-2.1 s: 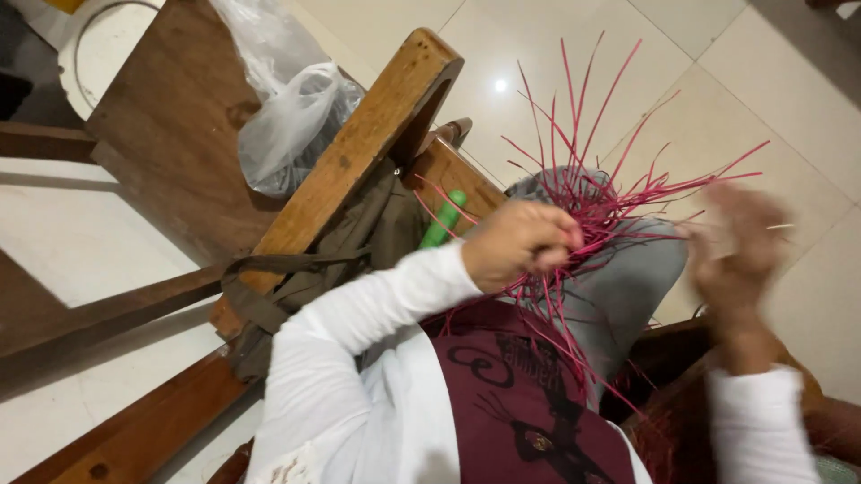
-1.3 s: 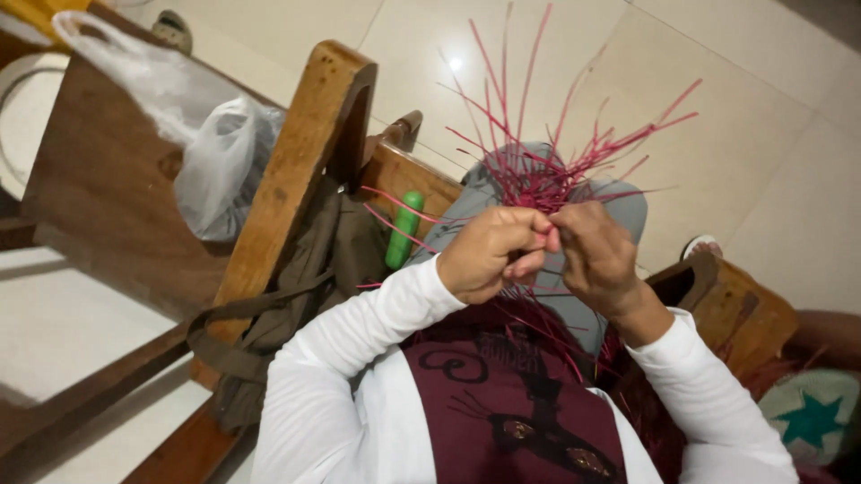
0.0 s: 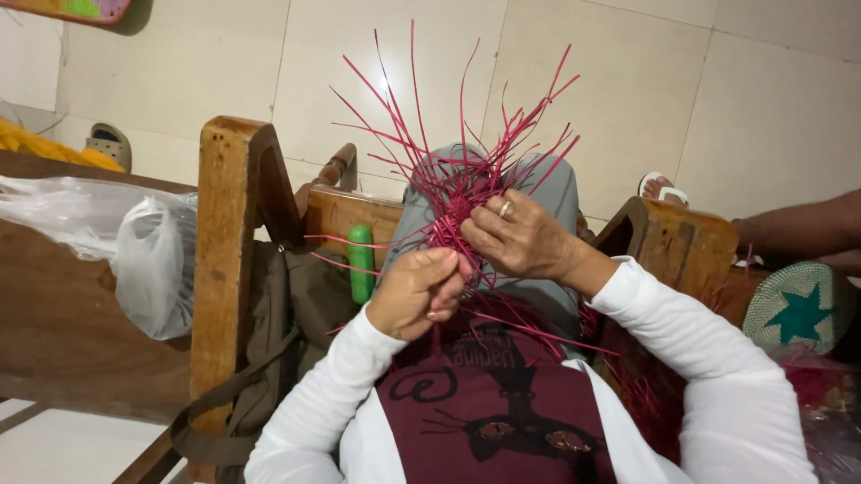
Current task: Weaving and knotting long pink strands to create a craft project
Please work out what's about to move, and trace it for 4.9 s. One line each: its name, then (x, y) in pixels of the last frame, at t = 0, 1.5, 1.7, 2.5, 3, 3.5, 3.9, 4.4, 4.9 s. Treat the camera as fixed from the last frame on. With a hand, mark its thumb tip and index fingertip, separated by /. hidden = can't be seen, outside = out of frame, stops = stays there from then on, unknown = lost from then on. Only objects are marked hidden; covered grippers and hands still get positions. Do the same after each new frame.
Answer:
single pink strand: (465, 251) (451, 161) (455, 159) hidden hidden hidden hidden hidden hidden
left hand: (453, 250)/(467, 265) (425, 151)/(436, 150) (368, 145)/(392, 152) (442, 218)/(436, 220) (445, 212)/(446, 214) (447, 216)/(443, 218) (445, 208)/(449, 203) (443, 205)/(445, 205) (447, 214)/(447, 207)
right hand: (476, 236)/(459, 225) (471, 176)/(468, 177) (492, 165)/(488, 167) (464, 228)/(461, 220) (457, 227)/(453, 205) (453, 214)/(449, 208) (450, 210)/(447, 203) (450, 213)/(445, 195) (451, 215)/(450, 201)

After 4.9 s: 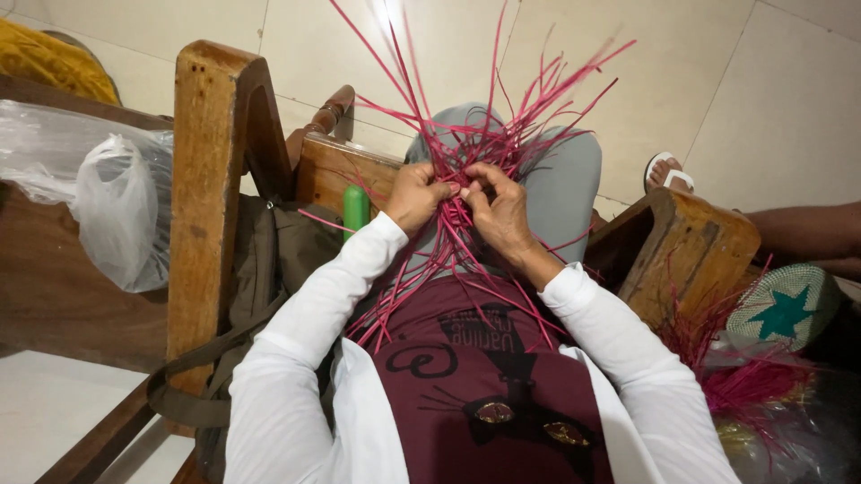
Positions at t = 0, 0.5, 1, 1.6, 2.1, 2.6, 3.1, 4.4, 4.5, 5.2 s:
pink woven piece with loose strands: (456, 184) (455, 180) (457, 179) (461, 180) (461, 180) (464, 181) (467, 184) (469, 191) stops
left hand: (459, 185)/(460, 178) (463, 189)/(462, 178) (464, 187)/(454, 190) (459, 193)/(462, 185) (461, 187)/(466, 189) (456, 188)/(455, 194) (452, 198)/(446, 198) (457, 188)/(452, 190) (459, 189)/(454, 187) (463, 198)/(456, 204)
right hand: (465, 189)/(466, 173) (461, 193)/(459, 162) (465, 187)/(467, 168) (463, 190)/(461, 181) (466, 190)/(465, 186) (461, 197)/(459, 190) (459, 234)/(458, 231) (473, 198)/(485, 202) (470, 208)/(480, 214) (461, 188)/(452, 199)

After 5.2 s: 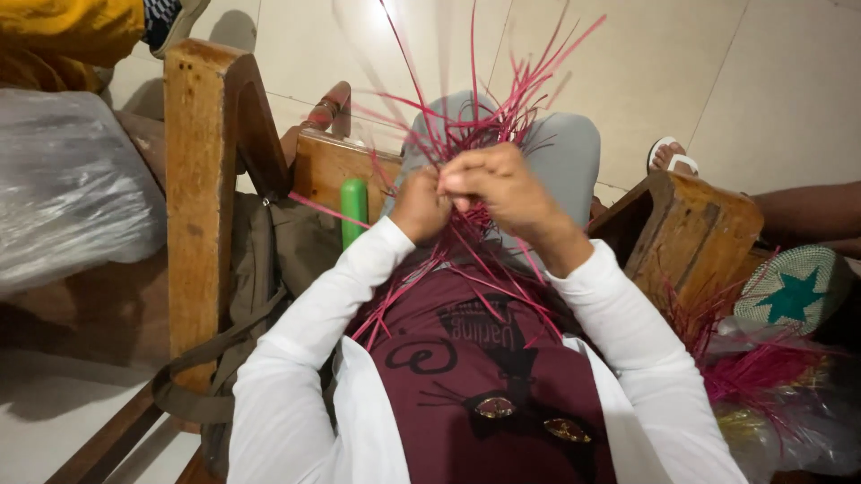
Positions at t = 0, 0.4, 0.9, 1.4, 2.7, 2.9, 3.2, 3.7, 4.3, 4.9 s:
left hand: (455, 188)/(449, 195) (456, 171)/(457, 180) (450, 179)/(444, 188) (439, 178)/(439, 189) (437, 189)/(445, 191) (442, 188)/(447, 189) (440, 191)/(443, 191) (440, 188)/(449, 185) (436, 187)/(440, 177) (443, 183)/(448, 184)
right hand: (449, 176)/(440, 187) (464, 181)/(467, 174) (457, 209)/(460, 208) (469, 217)/(468, 213) (445, 195)/(438, 192) (457, 190)/(444, 184) (446, 183)/(445, 177) (456, 193)/(442, 197) (452, 169)/(449, 162) (454, 198)/(451, 200)

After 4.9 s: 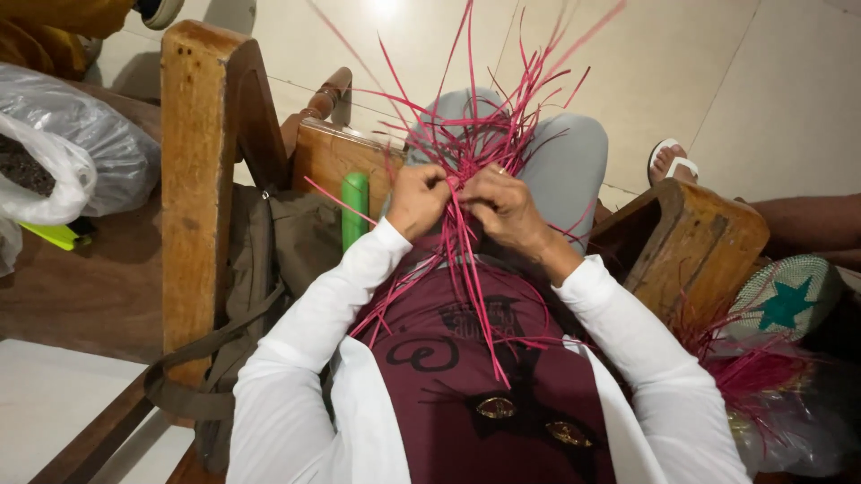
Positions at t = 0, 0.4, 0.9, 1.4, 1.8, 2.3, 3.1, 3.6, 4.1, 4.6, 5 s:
pink woven piece with loose strands: (457, 177) (464, 176) (465, 178) (457, 177) (447, 192) (454, 171) (458, 184) (465, 186) (471, 184) (475, 182) (484, 190)
single pink strand: hidden hidden hidden hidden hidden hidden hidden hidden hidden (690, 355) (652, 335)
left hand: (448, 179)/(453, 181) (460, 181)/(462, 186) (464, 189)/(461, 195) (450, 178)/(446, 191) (447, 190)/(437, 196) (447, 147)/(439, 143) (441, 185)/(435, 182) (466, 203)/(445, 184) (468, 198)/(448, 181) (469, 199)/(448, 182) (480, 212)/(464, 199)
right hand: (461, 198)/(459, 200) (464, 185)/(465, 200) (469, 179)/(465, 185) (464, 187)/(469, 182) (448, 213)/(446, 212) (432, 213)/(449, 211) (454, 226)/(458, 227) (502, 303)/(505, 290) (712, 334)/(715, 299) (701, 367)/(695, 356) (657, 331)/(652, 328)

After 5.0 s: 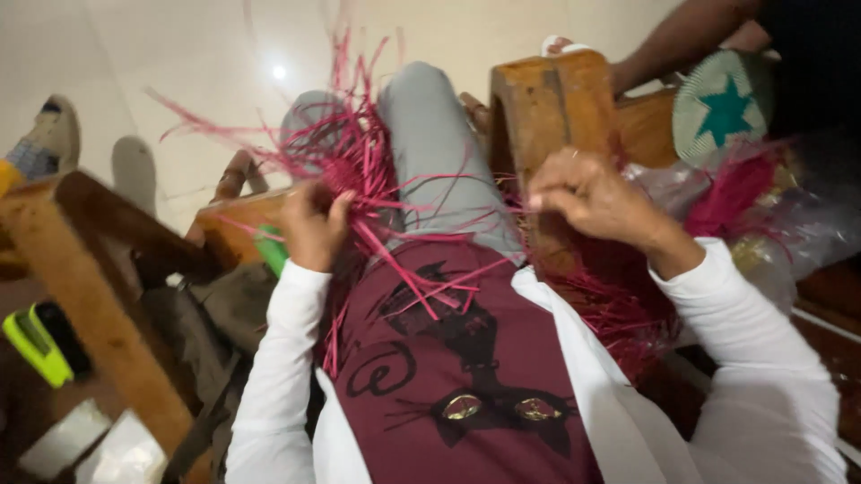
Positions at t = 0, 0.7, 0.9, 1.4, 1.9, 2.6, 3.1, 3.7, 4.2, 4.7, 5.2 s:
pink woven piece with loose strands: (342, 175) (314, 180) (314, 180) (314, 180) (314, 180) (314, 180) (314, 180) (314, 180) (314, 180) (306, 180) (314, 177)
single pink strand: (525, 208) (306, 190) (308, 194) (371, 144) (356, 90) (361, 73) outside (282, 109) (268, 95) hidden hidden
left hand: (353, 195)/(331, 192) (315, 204)/(315, 196) (317, 206)/(316, 192) (279, 294)/(303, 287) (257, 272)/(262, 285) (94, 382)/(94, 377) (121, 200)/(118, 200) (241, 130)/(260, 123) outside (315, 189)/(313, 189) (328, 181)/(328, 191)
right hand: (525, 202)/(523, 202) (315, 188)/(311, 182) (318, 189)/(311, 185) (449, 27)/(450, 24) (482, 19)/outside outside outside (313, 109)/(313, 99) (396, 62)/(390, 61) (309, 180)/(297, 166) (318, 187)/(304, 171)

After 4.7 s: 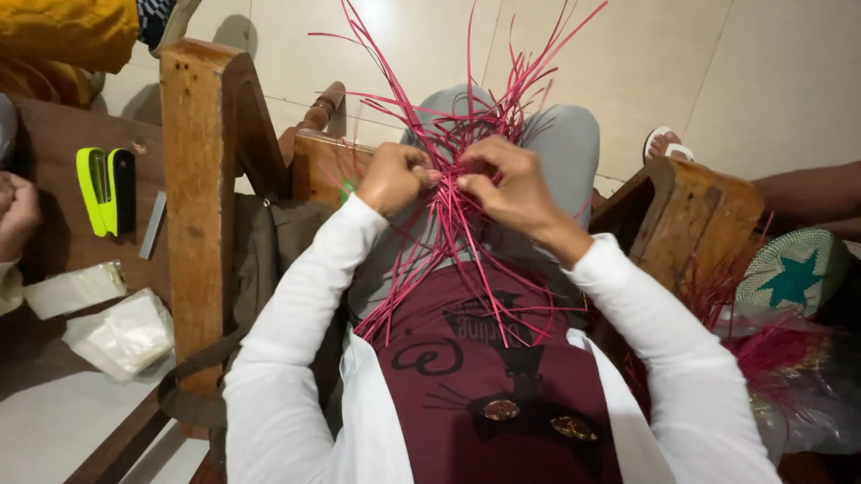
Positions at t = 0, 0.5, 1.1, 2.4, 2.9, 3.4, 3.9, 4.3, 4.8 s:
left hand: (435, 175)/(432, 174) (443, 171)/(438, 180) (446, 171)/(451, 176) (441, 181)/(443, 184) (445, 182)/(442, 189) (439, 171)/(434, 183) (437, 188)/(441, 185) stops
right hand: (458, 176)/(459, 160) (449, 180)/(449, 161) (451, 177)/(444, 174) (456, 204)/(457, 203) (458, 210)/(454, 203) (483, 224)/(479, 237) (448, 186)/(443, 176) (445, 189)/(440, 177) (452, 190)/(434, 186)

